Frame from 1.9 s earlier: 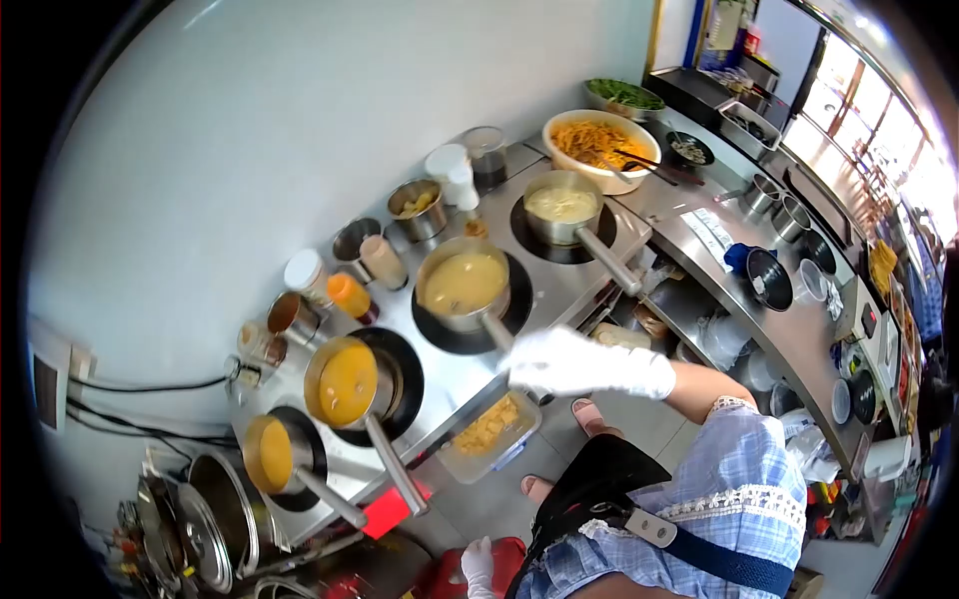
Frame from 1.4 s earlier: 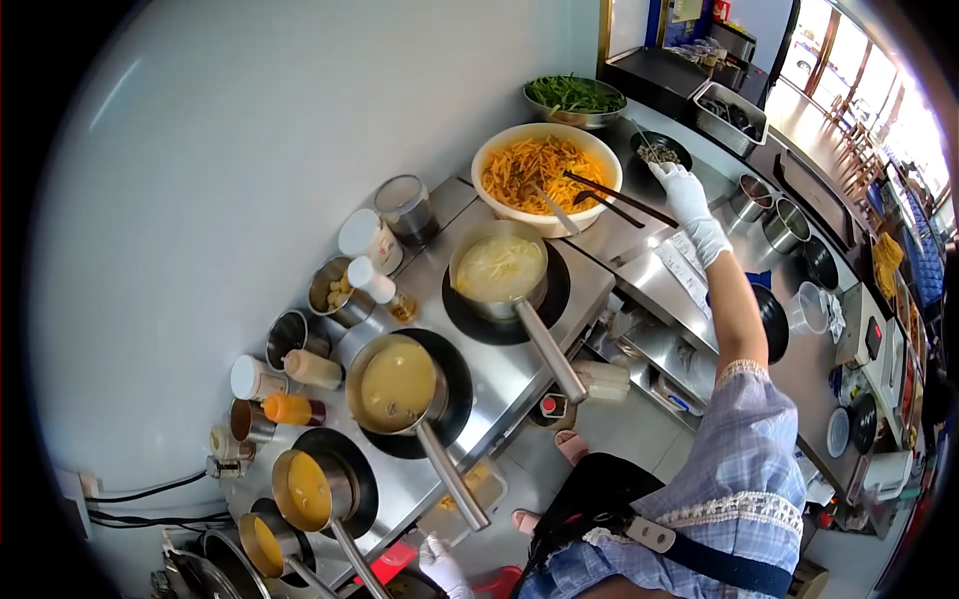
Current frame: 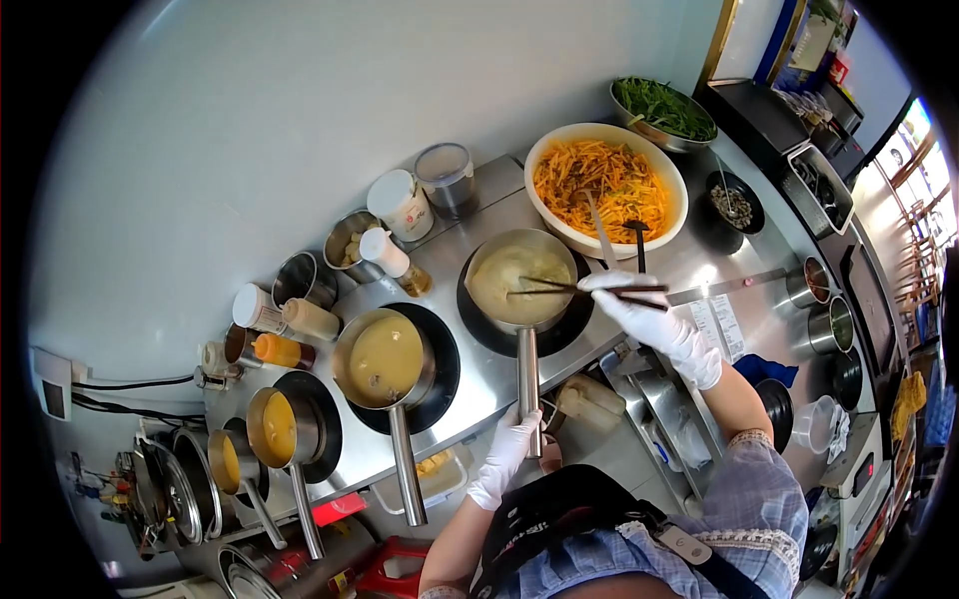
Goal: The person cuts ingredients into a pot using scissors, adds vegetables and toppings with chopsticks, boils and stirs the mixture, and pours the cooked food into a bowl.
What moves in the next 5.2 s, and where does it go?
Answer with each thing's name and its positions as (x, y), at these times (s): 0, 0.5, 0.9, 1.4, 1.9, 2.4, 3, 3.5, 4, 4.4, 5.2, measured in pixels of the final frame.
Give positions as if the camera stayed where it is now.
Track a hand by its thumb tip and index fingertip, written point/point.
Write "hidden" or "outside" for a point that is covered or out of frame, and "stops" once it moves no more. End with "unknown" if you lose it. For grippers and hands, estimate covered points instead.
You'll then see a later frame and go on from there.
long dark wooden chopsticks: (589, 291) (453, 276) (341, 248) (320, 284) (537, 321) (299, 254) (277, 282) (278, 268) (316, 267) (551, 309) (280, 284)
yellow tofu puff: hidden hidden hidden (339, 217) (520, 289) hidden hidden hidden (529, 287) stops
left hand: (537, 410)/(540, 414) (312, 486)/(291, 478) (314, 516)/(294, 506) (312, 520)/(294, 508) (305, 513)/(283, 502) (336, 496)/(333, 486) (300, 511)/(298, 502) (302, 505)/(301, 496) (308, 503)/(309, 494) (305, 491)/(306, 480) (293, 525)/(289, 515)
right hand: (598, 295)/(591, 286) (496, 284)/(490, 262) (321, 254)/(332, 244) (317, 288)/(314, 278) (548, 323)/(553, 314) (280, 260)/(281, 254) (263, 287)/(268, 284) (267, 272)/(266, 267) (329, 263)/(324, 256) (560, 308)/(565, 301) (263, 292)/(268, 288)

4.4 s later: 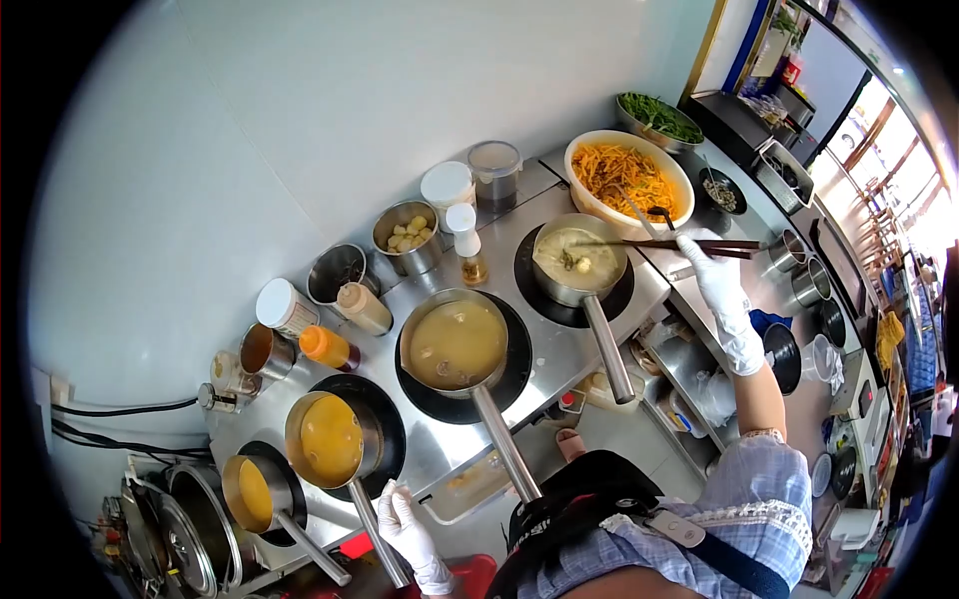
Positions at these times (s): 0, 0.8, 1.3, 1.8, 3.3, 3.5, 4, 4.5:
long dark wooden chopsticks: (668, 246) (340, 264) (356, 250) (472, 213) (641, 297) (657, 281) (658, 276) (636, 282)
left hand: (396, 496)/(392, 484) (379, 545)/(371, 535) (374, 529)/(367, 517) (395, 514)/(389, 503) (643, 295)/(652, 323) (658, 280)/(668, 308) (662, 278)/(669, 305) (644, 288)/(654, 313)
right hand: (680, 240)/(678, 238) (329, 267)/(333, 264) (352, 246)/(352, 242) (499, 200)/(491, 191) (748, 319)/(744, 311) (742, 326)/(739, 320) (730, 327)/(727, 324) (708, 294)/(707, 278)

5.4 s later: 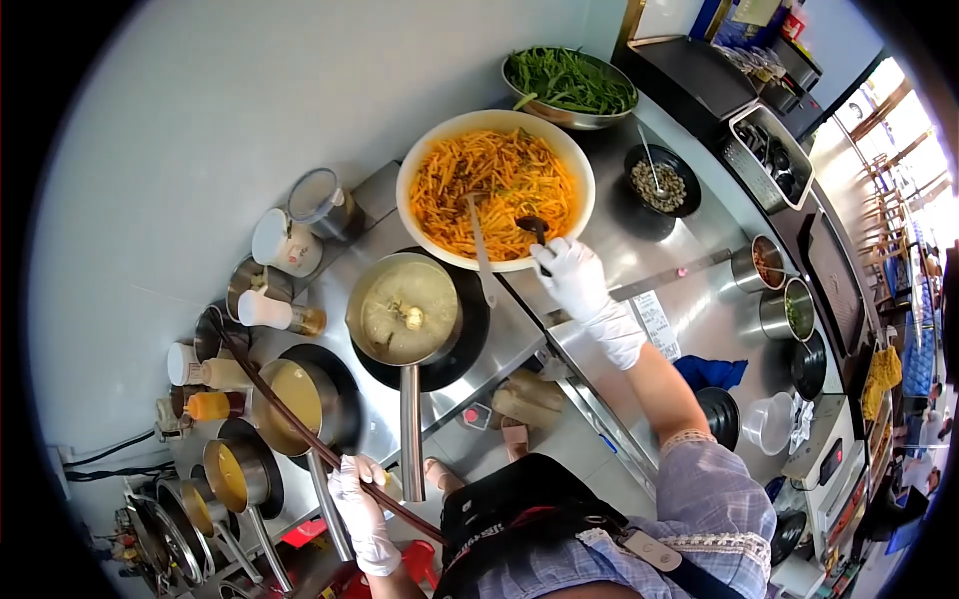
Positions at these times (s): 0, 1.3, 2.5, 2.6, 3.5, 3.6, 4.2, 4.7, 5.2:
long dark wooden chopsticks: (318, 446) hidden (399, 371) (374, 387) (300, 445) (302, 443) (297, 451) (297, 454) (362, 453)
black plastic ladle: (539, 243) (801, 404) (723, 449) stops
metal serving spoon: (479, 249) (479, 249) (479, 249) (479, 249) (512, 244) (514, 223) (528, 199) (424, 302) (496, 239)
scoop of orange vegetable strips: hidden hidden hidden hidden hidden hidden (468, 204) (385, 293) (395, 342)
left hand: (344, 455)/(365, 480) (438, 387)/(446, 416) (427, 401)/(437, 433) (406, 412)/(418, 444) (321, 448)/(341, 471) (325, 447)/(343, 468) (321, 456)/(340, 477) (319, 461)/(343, 482) (352, 427)/(382, 446)
right hand: (539, 265)/(538, 252) (808, 443)/(804, 433) (771, 409)/(780, 398) (665, 343)/(669, 321) (514, 257)/(508, 248) (506, 227)/(504, 227) (560, 183)/(546, 189) (462, 322)/(451, 312) (536, 282)/(508, 260)

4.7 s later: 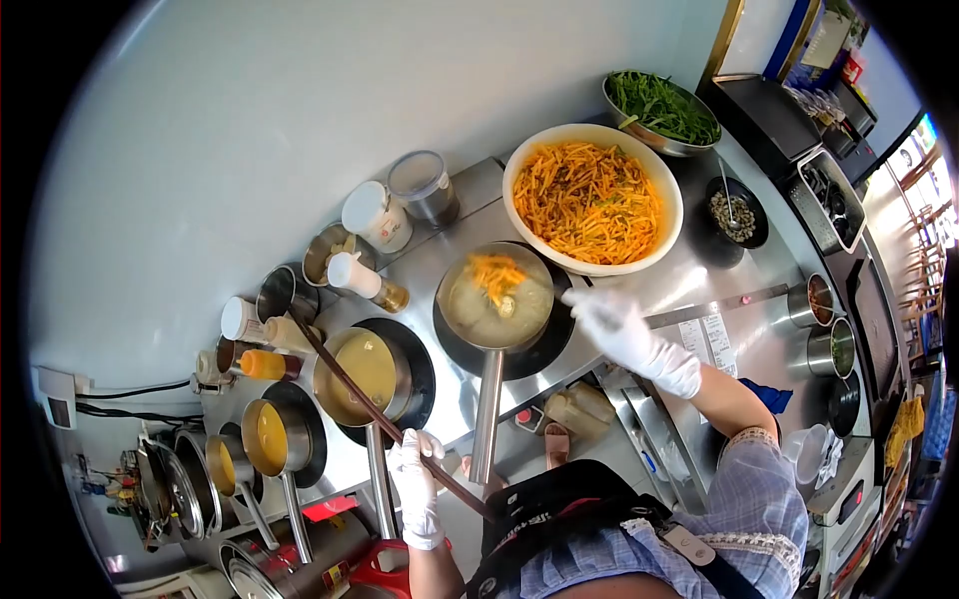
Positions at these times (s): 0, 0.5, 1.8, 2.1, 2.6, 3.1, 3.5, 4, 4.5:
long dark wooden chopsticks: (382, 419) (462, 423) (599, 346) (589, 349) (603, 331) (463, 405) (377, 402) (433, 372) (459, 401)
metal serving spoon: (542, 288) (599, 243) (616, 240) stops
scoop of orange vegetable strips: (496, 276) (492, 326) (492, 326) (478, 329) (496, 310) stops
left hand: (406, 429)/(427, 454) (459, 396)/(483, 418) (495, 460)/(483, 452) (493, 460)/(482, 451) (480, 462)/(461, 451) (391, 511)/(371, 500) (377, 515)/(364, 501) (355, 525)/(369, 520) (352, 526)/(364, 518)
right hand: (581, 309)/(573, 298) (632, 287)/(612, 263) (610, 356)/(597, 350) (600, 358)/(587, 352) (603, 335)/(593, 329) (471, 420)/(452, 415) (372, 419)/(366, 416) (467, 373)/(457, 366) (487, 408)/(479, 398)

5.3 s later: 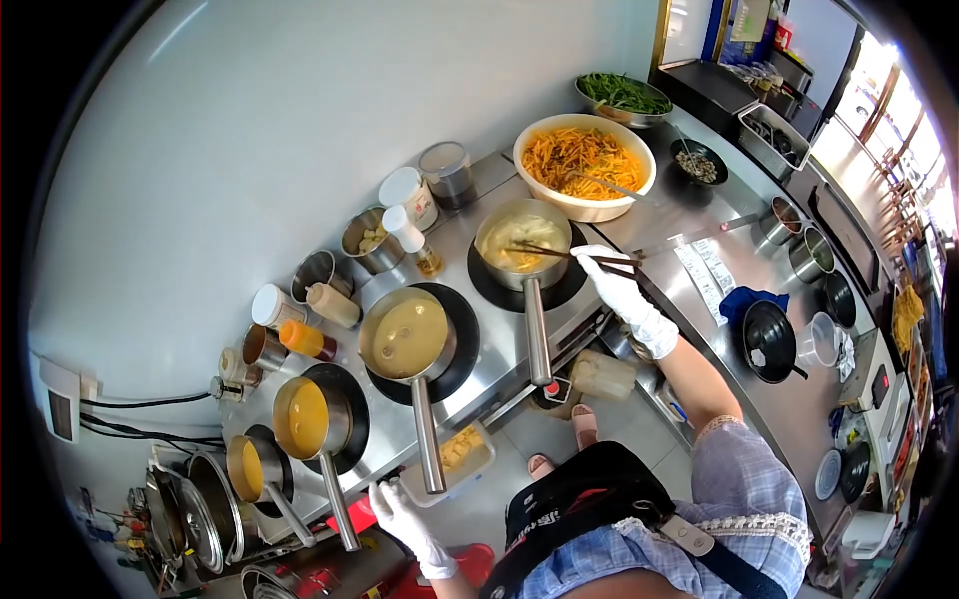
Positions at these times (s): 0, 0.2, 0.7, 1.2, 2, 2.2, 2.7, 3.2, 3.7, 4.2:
long dark wooden chopsticks: (572, 256) (602, 237) (621, 223) (559, 250) (539, 270) stops
black plastic ladle: (779, 358) (779, 358) (779, 358) (779, 358) (779, 358) (779, 358) (782, 355) (819, 437) (829, 435) (829, 435)
black bowl with white scrap inside: (767, 341) (767, 341) (767, 341) (767, 341) (767, 341) (767, 341) (775, 344) (817, 429) (827, 427) (827, 427)
blue cloth: (745, 302) (745, 302) (745, 302) (745, 302) (745, 302) (745, 302) (745, 302) (770, 306) (778, 323) (776, 350)
left hand: (387, 488)/(378, 482) (379, 488)/(361, 481) (428, 428)/(415, 415) (457, 405)/(447, 393) (563, 350)/(560, 336) (663, 363)/(667, 352) (744, 333)/(750, 319) (774, 340)/(777, 330) (787, 366)/(790, 362) (791, 333)/(791, 331)
right hand: (582, 259)/(577, 253) (617, 230)/(615, 226) (626, 218)/(623, 215) (575, 271)/(563, 256) (704, 349)/(701, 338) (763, 394)/(762, 399) (782, 377)/(777, 372) (820, 457)/(814, 458) (791, 352)/(781, 353) (791, 365)/(788, 364)

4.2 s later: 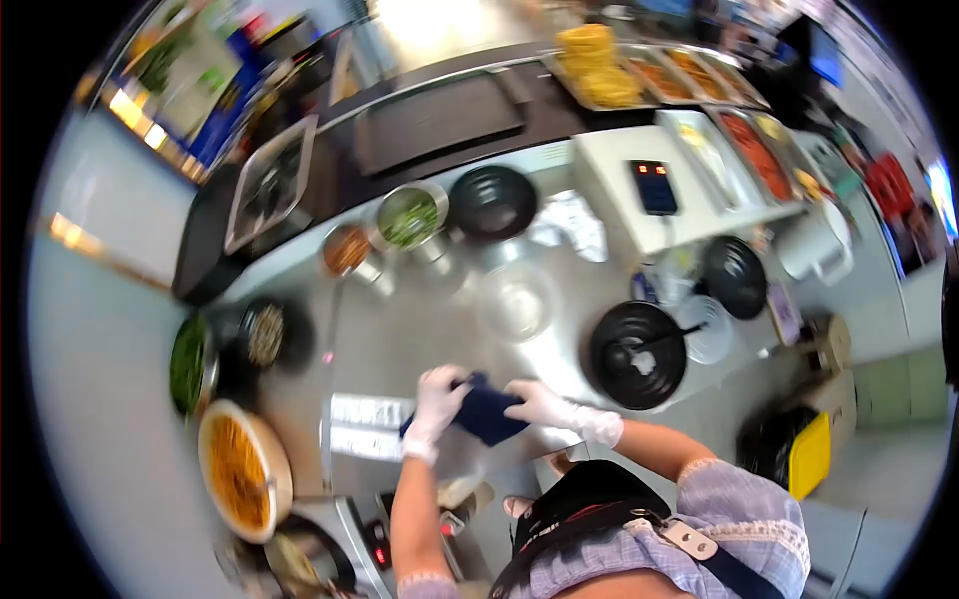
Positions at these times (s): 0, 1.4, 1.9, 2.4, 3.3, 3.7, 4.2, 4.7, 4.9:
black plastic ladle: (653, 343) (653, 343) (653, 343) (631, 334) (625, 343) (631, 336) (682, 317) (694, 317) (694, 317)
black bowl with white scrap inside: (637, 355) (637, 355) (637, 355) (635, 359) (625, 371) (630, 365) (682, 338) (693, 324) (693, 324)
blue cloth: (479, 409) (452, 381) (485, 371) stops
clear plastic takeaway tub: (515, 301) (471, 320) stops
scissors in yellow card package: (678, 278) (678, 278) (678, 278) (679, 274) (708, 301) (702, 294) (722, 367) (663, 402) (623, 346)
left hand: (467, 385)/(465, 379) (516, 395)/(511, 382) (541, 410)/(537, 395) (602, 391)/(602, 387) (584, 400)/(588, 392) (591, 395)/(595, 386) (648, 361)/(652, 356) (582, 388)/(581, 379) (542, 431)/(542, 422)
right hand: (507, 410)/(506, 400) (508, 312)/(506, 319) (689, 357)/(688, 349) (681, 268)/(681, 253) (709, 336)/(736, 334) (704, 327)/(712, 307) (714, 389)/(743, 381) (669, 435)/(664, 408) (640, 385)/(649, 356)

